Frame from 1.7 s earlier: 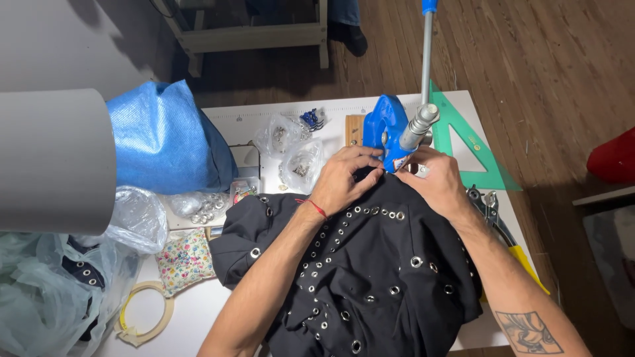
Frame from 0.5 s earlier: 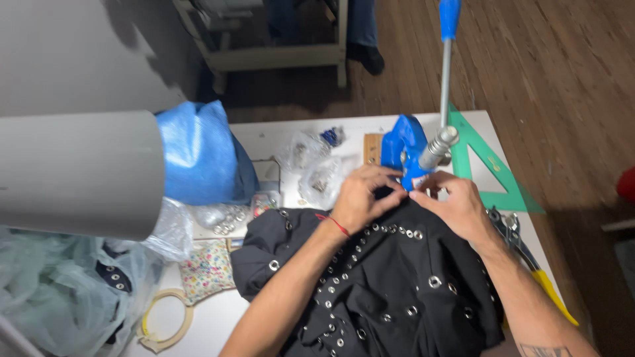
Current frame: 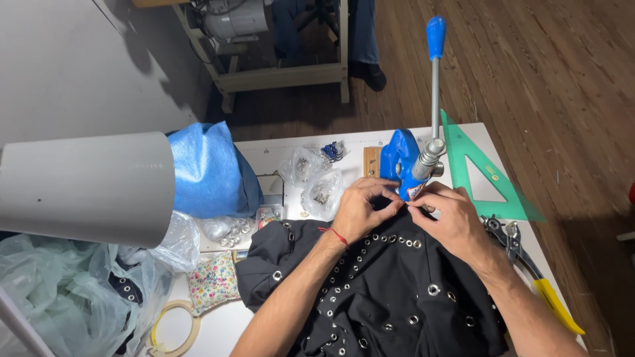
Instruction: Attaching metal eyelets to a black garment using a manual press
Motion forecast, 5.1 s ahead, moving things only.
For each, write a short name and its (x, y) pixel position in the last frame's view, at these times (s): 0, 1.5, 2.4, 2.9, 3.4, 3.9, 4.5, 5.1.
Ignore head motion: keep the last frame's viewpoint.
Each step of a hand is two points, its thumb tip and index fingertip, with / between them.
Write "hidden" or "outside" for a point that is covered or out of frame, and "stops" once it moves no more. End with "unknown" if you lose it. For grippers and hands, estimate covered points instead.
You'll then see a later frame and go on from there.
black garment with metal eyelets: (377, 288) (379, 288) (378, 290) (380, 291) (380, 284) (375, 294) (377, 291) (380, 305)
blue-handled metal lever of the eyelet press: (436, 79) (478, 78) (503, 149) (499, 177) (490, 198) (434, 118) stops
left hand: (401, 203)/(399, 199) (402, 208)/(398, 200) (401, 211)/(399, 198) (402, 209)/(398, 197) (401, 208)/(398, 196) (402, 209)/(400, 193) (392, 198)/(395, 193) (376, 244)/(378, 228)
right hand: (409, 205)/(413, 208) outside (567, 94)/(529, 123) (581, 180)/(547, 189) (579, 247)/(528, 234) (446, 93)/(438, 78) (414, 214)/(418, 195) (434, 250)/(438, 234)

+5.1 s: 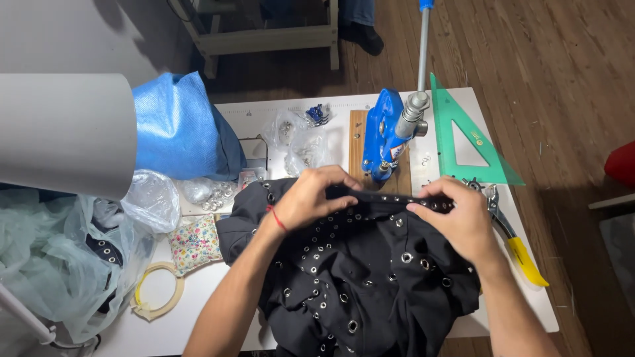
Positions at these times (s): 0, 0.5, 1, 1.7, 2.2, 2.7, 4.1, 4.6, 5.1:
black garment with metal eyelets: (357, 263) (348, 283) (339, 282) (333, 279) (343, 279) (344, 282) (361, 282) (358, 287) (358, 271)
left hand: (356, 204)/(358, 188) (328, 237)/(328, 238) (337, 235)/(340, 237) (333, 233)/(332, 237) (335, 237)/(336, 238) (338, 237)/(336, 238) (373, 219)/(372, 213) (374, 218)/(374, 216) (387, 182)/(384, 181)
right hand: (413, 210)/(418, 195) (438, 232)/(431, 251) (371, 244)/(374, 229) (315, 158)/(318, 161) (326, 193)/(322, 194) (357, 230)/(357, 228) (388, 217)/(414, 211) (384, 215)/(403, 210) (399, 181)/(414, 160)

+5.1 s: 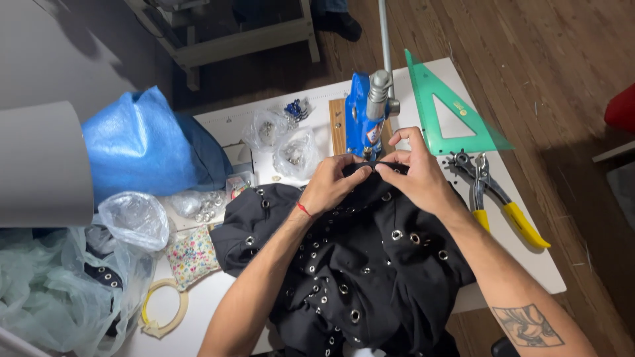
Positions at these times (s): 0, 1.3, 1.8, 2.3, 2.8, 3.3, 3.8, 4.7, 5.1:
black garment with metal eyelets: (352, 263) (356, 238) (351, 236) (351, 238) (350, 241) (352, 241) (351, 239) stops
blue-handled metal lever of the eyelet press: (384, 35) (384, 35) (384, 35) (384, 35) (384, 35) (384, 35) (384, 35) (384, 35) outside
left hand: (369, 170)/(367, 170) (366, 148)/(362, 145) (364, 152)/(361, 144) stops
right hand: (380, 168)/(392, 144) (415, 135)/(414, 128) (410, 137)/(410, 136) (408, 136)/(414, 138) (372, 146)/(378, 150) (369, 149)/(377, 144) (369, 152)/(376, 150) (405, 72)/(396, 62) outside

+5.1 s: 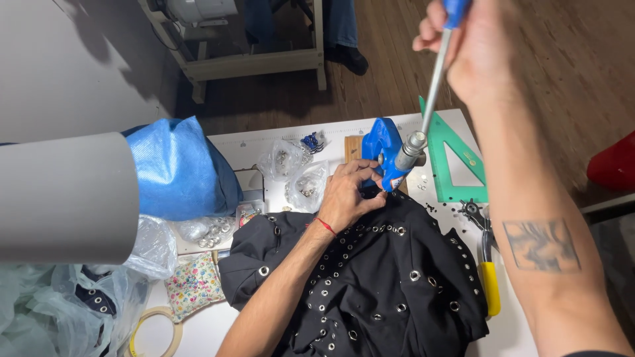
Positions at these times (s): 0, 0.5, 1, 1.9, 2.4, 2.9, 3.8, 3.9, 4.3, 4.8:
black garment with metal eyelets: (362, 278) (363, 280) (363, 276) (361, 283) (361, 288) (368, 313) (357, 322) stops
blue-handled metal lever of the eyelet press: (440, 60) (486, 153) (463, 200) (417, 74) stops
left hand: (385, 197)/(382, 187) (386, 200)/(383, 186) (386, 203)/(380, 191) (373, 200)/(373, 177) (366, 229)/(367, 204) (365, 286)/(364, 279) (357, 280)/(357, 273) (357, 278)/(356, 270) (356, 268)/(354, 258) (362, 274)/(360, 267)
right hand: outside/(447, 7) (562, 113)/(518, 143) (567, 282)/(512, 263) (395, 195)/(402, 169) (399, 209)/(396, 185) (349, 222)/(341, 217) (315, 193)/(310, 192) (313, 190)/(309, 191) (351, 232)/(344, 227) (368, 263)/(360, 260)

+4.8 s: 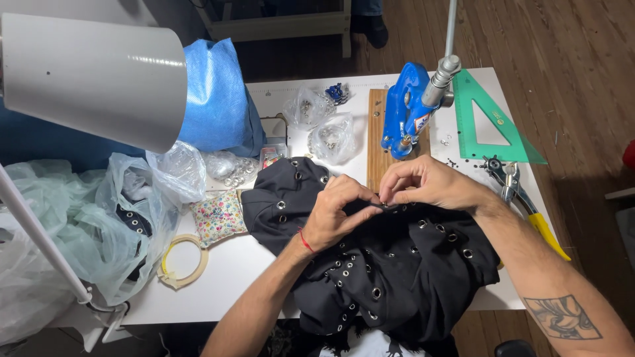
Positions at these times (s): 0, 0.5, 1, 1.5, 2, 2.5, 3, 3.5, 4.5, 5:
black garment with metal eyelets: (377, 253) (378, 248) (380, 247) (378, 247) (375, 250) (375, 244) (380, 234) (384, 226) stops
left hand: (381, 211)/(379, 204) (381, 211)/(382, 207) (383, 211)/(385, 203) (378, 196)/(372, 190) (381, 203)/(379, 184) (406, 180)/(404, 161) (409, 141)/(406, 129) (406, 141)/(407, 134) stops
right hand: (387, 203)/(380, 200) (385, 211)/(382, 204) (382, 209)/(381, 196) (384, 193)/(383, 174) (386, 199)/(399, 169) (409, 178)/(419, 150) (412, 139)/(421, 130) (428, 136)/(431, 128) (416, 139)/(421, 134) (413, 142)/(419, 139)

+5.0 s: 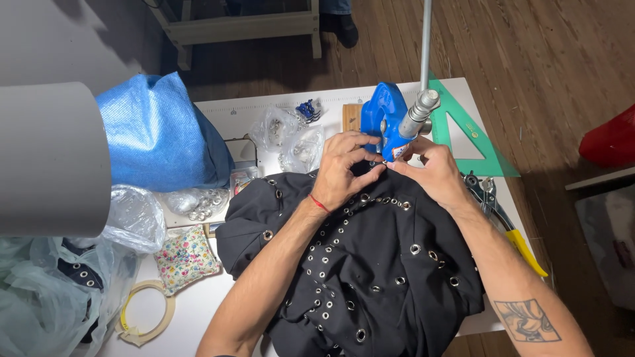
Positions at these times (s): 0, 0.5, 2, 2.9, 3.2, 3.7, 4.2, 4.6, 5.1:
black garment with metal eyelets: (362, 258) (362, 257) (362, 257) (362, 258) (358, 256) (364, 240) (364, 231) (365, 239) (366, 237)
blue-handled metal lever of the eyelet press: (426, 44) (426, 44) (517, 110) (444, 8) (431, 22) stops
left hand: (385, 166)/(382, 160) (385, 163)/(381, 161) (385, 171)/(381, 161) (386, 171)/(379, 162) (388, 171)/(382, 163) (392, 176)/(391, 166) (390, 174)/(390, 167) (390, 178)/(391, 170) (384, 172)/(386, 166)
right hand: (390, 164)/(396, 160) (389, 167)/(398, 162) outside/(571, 91) (447, 30)/(439, 9) (429, 119)/(432, 98) (397, 166)/(392, 155) stops

